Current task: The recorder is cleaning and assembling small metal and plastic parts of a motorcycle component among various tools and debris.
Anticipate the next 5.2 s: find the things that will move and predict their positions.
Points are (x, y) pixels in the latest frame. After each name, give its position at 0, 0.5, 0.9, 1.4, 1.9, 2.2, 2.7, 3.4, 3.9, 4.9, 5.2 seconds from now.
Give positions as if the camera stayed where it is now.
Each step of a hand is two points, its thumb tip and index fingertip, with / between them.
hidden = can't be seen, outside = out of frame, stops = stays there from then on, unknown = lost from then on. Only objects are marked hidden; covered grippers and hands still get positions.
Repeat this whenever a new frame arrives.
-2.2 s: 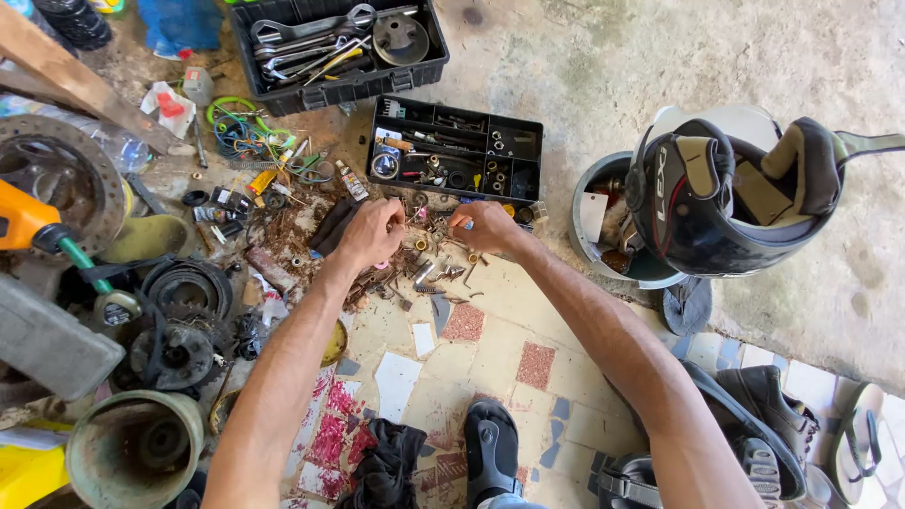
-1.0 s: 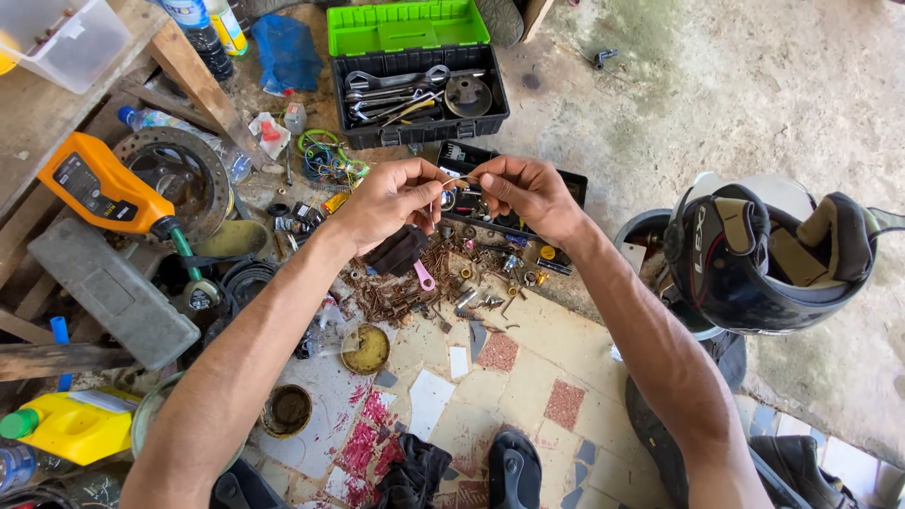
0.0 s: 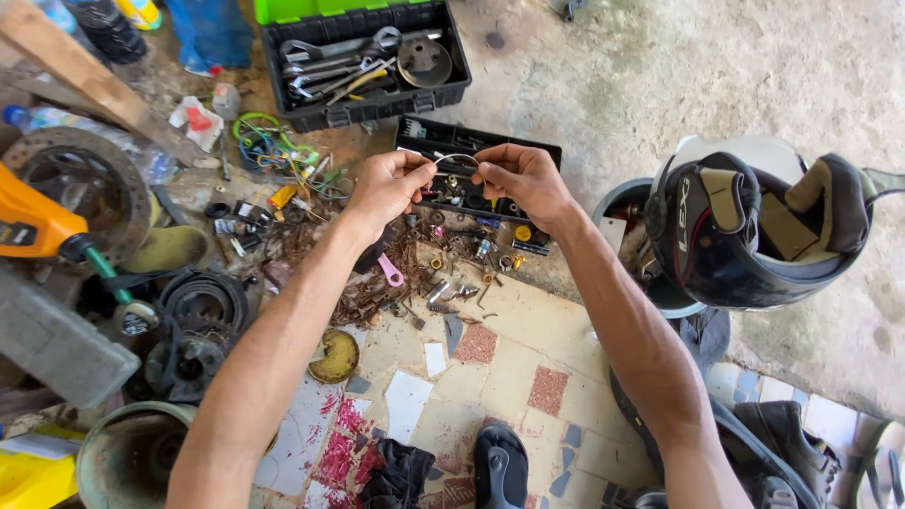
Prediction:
thin metal wire ring: (455, 161) (463, 179) (459, 194) (459, 194) (459, 194) (459, 194) (459, 194) (459, 194) hidden hidden hidden
dark metal rod: hidden hidden hidden hidden hidden (465, 219) (396, 210) (292, 246) (258, 212) (155, 265) (209, 288)
dark cleaning cloth: (371, 253) (371, 253) (371, 253) (371, 253) (371, 253) (371, 253) (371, 253) (371, 253) (362, 222) (232, 311) (243, 340)
left hand: (435, 170)/(434, 170) (446, 175)/(444, 173) (430, 173)/(433, 170) (455, 218)/(457, 216) (454, 237)/(451, 228) (459, 226)/(453, 220) (388, 219)/(391, 206) (285, 258)/(295, 236) (265, 225)/(255, 200) (168, 271)/(149, 243) (227, 291)/(216, 262)
right hand: (483, 166)/(475, 160) (485, 178)/(483, 173) (494, 182)/(492, 176) (486, 215)/(479, 210) (492, 224)/(482, 220) (480, 217)/(483, 217) (401, 207)/(404, 216) (351, 256)/(336, 226) (359, 216)/(357, 210) (217, 301)/(210, 252) (231, 348)/(224, 309)

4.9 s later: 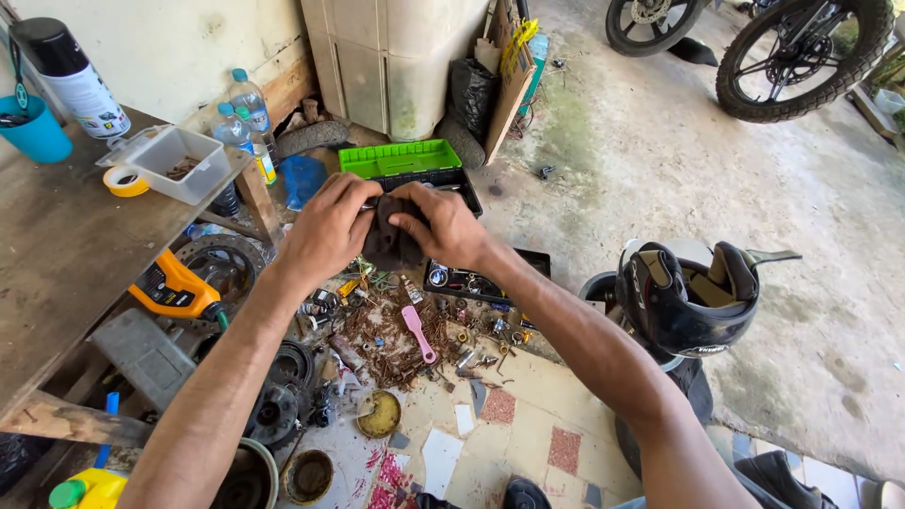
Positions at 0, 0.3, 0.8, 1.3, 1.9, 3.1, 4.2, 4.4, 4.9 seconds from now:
dark metal rod: (372, 204) (371, 239) (371, 228) (370, 216) hidden (376, 247) (404, 212) (424, 222) (464, 248)
dark cleaning cloth: (392, 238) (387, 266) (395, 262) (377, 255) (388, 259) (383, 317) stops
left hand: (370, 213)/(375, 191) (369, 254)/(366, 237) (375, 239)/(379, 264) (371, 230)/(364, 214) (365, 225)/(362, 254) (356, 249)/(354, 252) (391, 217)/(390, 199) (414, 225)/(410, 209) (455, 247)/(457, 234)
right hand: (394, 221)/(395, 199) (385, 261)/(386, 239) (397, 262)/(394, 238) (387, 235)/(386, 216) (390, 250)/(386, 225) (397, 241)/(393, 235) (427, 213)/(418, 208) (445, 221)/(439, 218) (483, 246)/(485, 245)

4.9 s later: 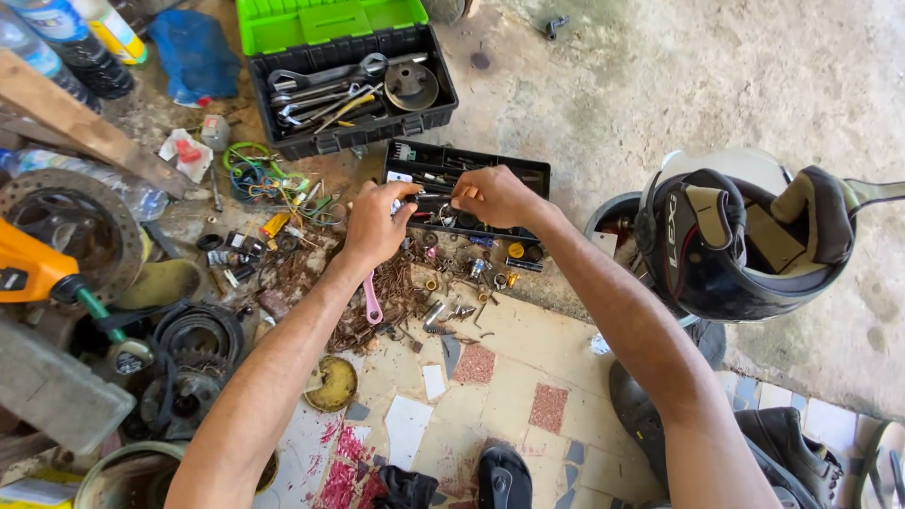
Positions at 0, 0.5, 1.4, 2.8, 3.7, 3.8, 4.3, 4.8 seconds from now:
dark metal rod: (433, 197) (460, 184) (434, 179) (431, 191) (431, 191) (431, 191) hidden hidden
pink brush: (371, 297) (371, 297) (371, 297) (371, 297) (355, 297) (346, 294) (321, 275) (380, 333)
small metal nut: hidden hidden hidden (381, 247) (298, 262) (287, 254) (248, 242) (350, 277)
left hand: (415, 208)/(417, 190) (444, 187)/(442, 175) (415, 189)/(410, 167) (380, 247)/(381, 240) (302, 267)/(297, 258) (290, 262)/(284, 251) (258, 249)/(243, 236) (355, 297)/(348, 270)
right hand: (456, 203)/(459, 198) (484, 188)/(482, 182) (458, 186)/(457, 174) (440, 267)/(437, 263) (371, 306)/(383, 285) (360, 304)/(365, 293) (362, 247)/(351, 251) (411, 250)/(415, 290)

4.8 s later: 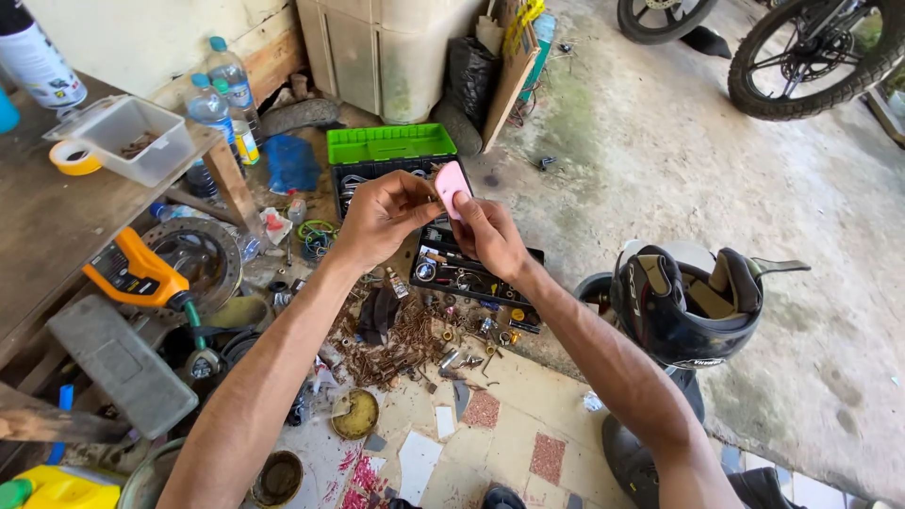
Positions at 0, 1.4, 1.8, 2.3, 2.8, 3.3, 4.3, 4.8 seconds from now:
pink brush: (457, 202) (440, 203) (433, 212) (443, 206) (428, 207) (429, 207) (357, 340) (357, 340)
small metal nut: (434, 199) (386, 192) (388, 196) (388, 204) (397, 216) (398, 222) (321, 302) (322, 287)
left hand: (436, 210)/(432, 198) (381, 200)/(387, 185) (381, 206)/(387, 191) (383, 213)/(387, 198) (394, 222)/(396, 208) (395, 232)/(393, 215) (323, 305)/(320, 300) (326, 293)/(321, 287)
right hand: (464, 197)/(460, 236) (450, 197)/(448, 237) (439, 206)/(448, 242) (450, 202)/(455, 241) (408, 216)/(406, 226) (407, 221)/(406, 229) (363, 329)/(370, 333) (393, 313)/(381, 302)

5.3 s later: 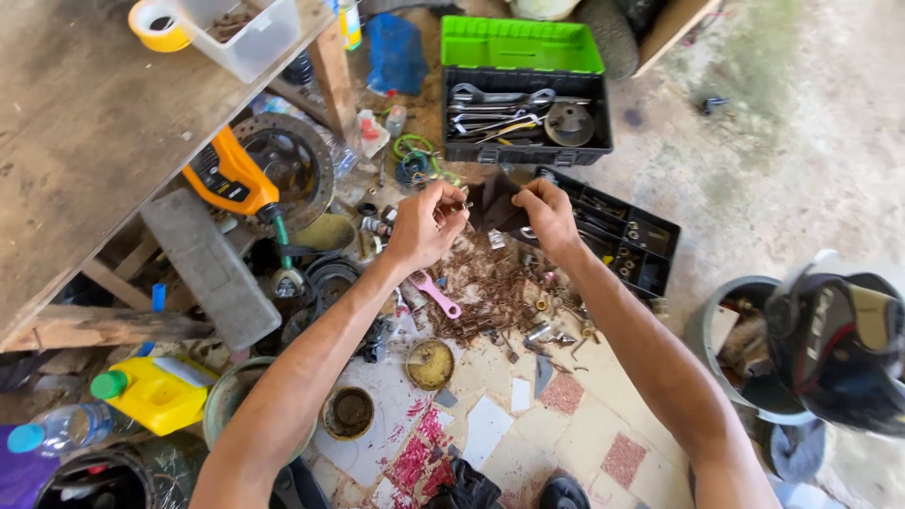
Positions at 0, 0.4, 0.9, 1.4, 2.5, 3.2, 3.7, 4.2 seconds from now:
dark cleaning cloth: (498, 205) (540, 206) (532, 203) (504, 212) (468, 186) (418, 216) (436, 232) (426, 261)
small metal nut: (462, 206) (530, 206) (524, 202) hidden hidden hidden (378, 183) (413, 181)
left hand: (466, 214)/(460, 199) (526, 215)/(522, 193) (525, 211)/(516, 194) (500, 206)/(490, 192) (452, 187)/(451, 191) (393, 187)/(388, 189) (376, 167)/(373, 176) (402, 176)/(413, 178)
right hand: (518, 198)/(518, 202) (545, 208)/(565, 191) (532, 199)/(551, 180) (508, 193)/(516, 176) (463, 182)/(478, 171) (427, 206)/(442, 197) (451, 216)/(462, 207) (444, 224)/(448, 212)

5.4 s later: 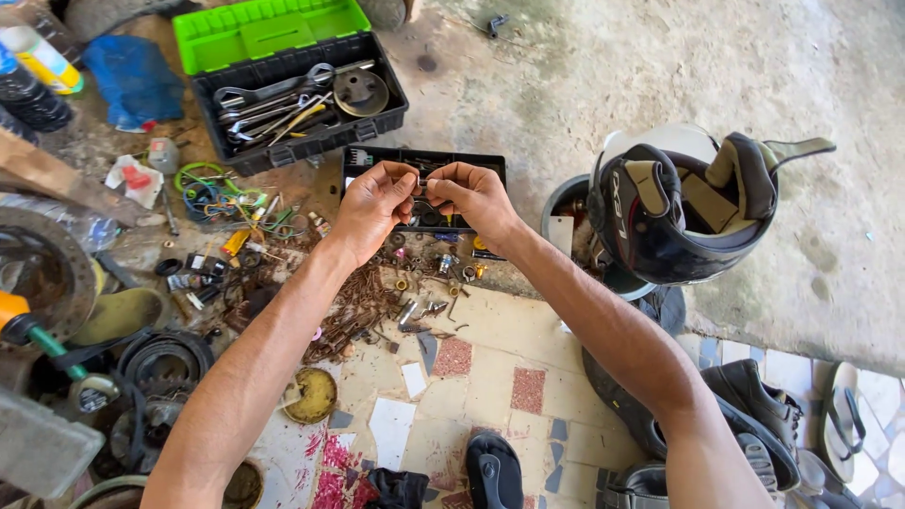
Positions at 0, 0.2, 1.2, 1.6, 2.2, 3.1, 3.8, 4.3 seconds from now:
small metal nut: (423, 182) (440, 183) (474, 202) (463, 180) stops
small pinkish metal fitting: hidden hidden (394, 251) (394, 251) (394, 251) (394, 251) (401, 254) (332, 233)
left hand: (410, 178)/(417, 178) (431, 183)/(437, 185) (476, 196)/(472, 193) (464, 173)/(462, 173) (444, 169)/(438, 155) (348, 240)/(340, 228) (324, 261)/(317, 250) (320, 265)/(314, 234)
right hand: (434, 182)/(428, 182) (455, 179)/(449, 181) (482, 197)/(483, 198) (471, 174)/(471, 175) (480, 167)/(483, 152) (415, 248)/(409, 235) (404, 250)/(403, 253) (331, 227)/(329, 247)

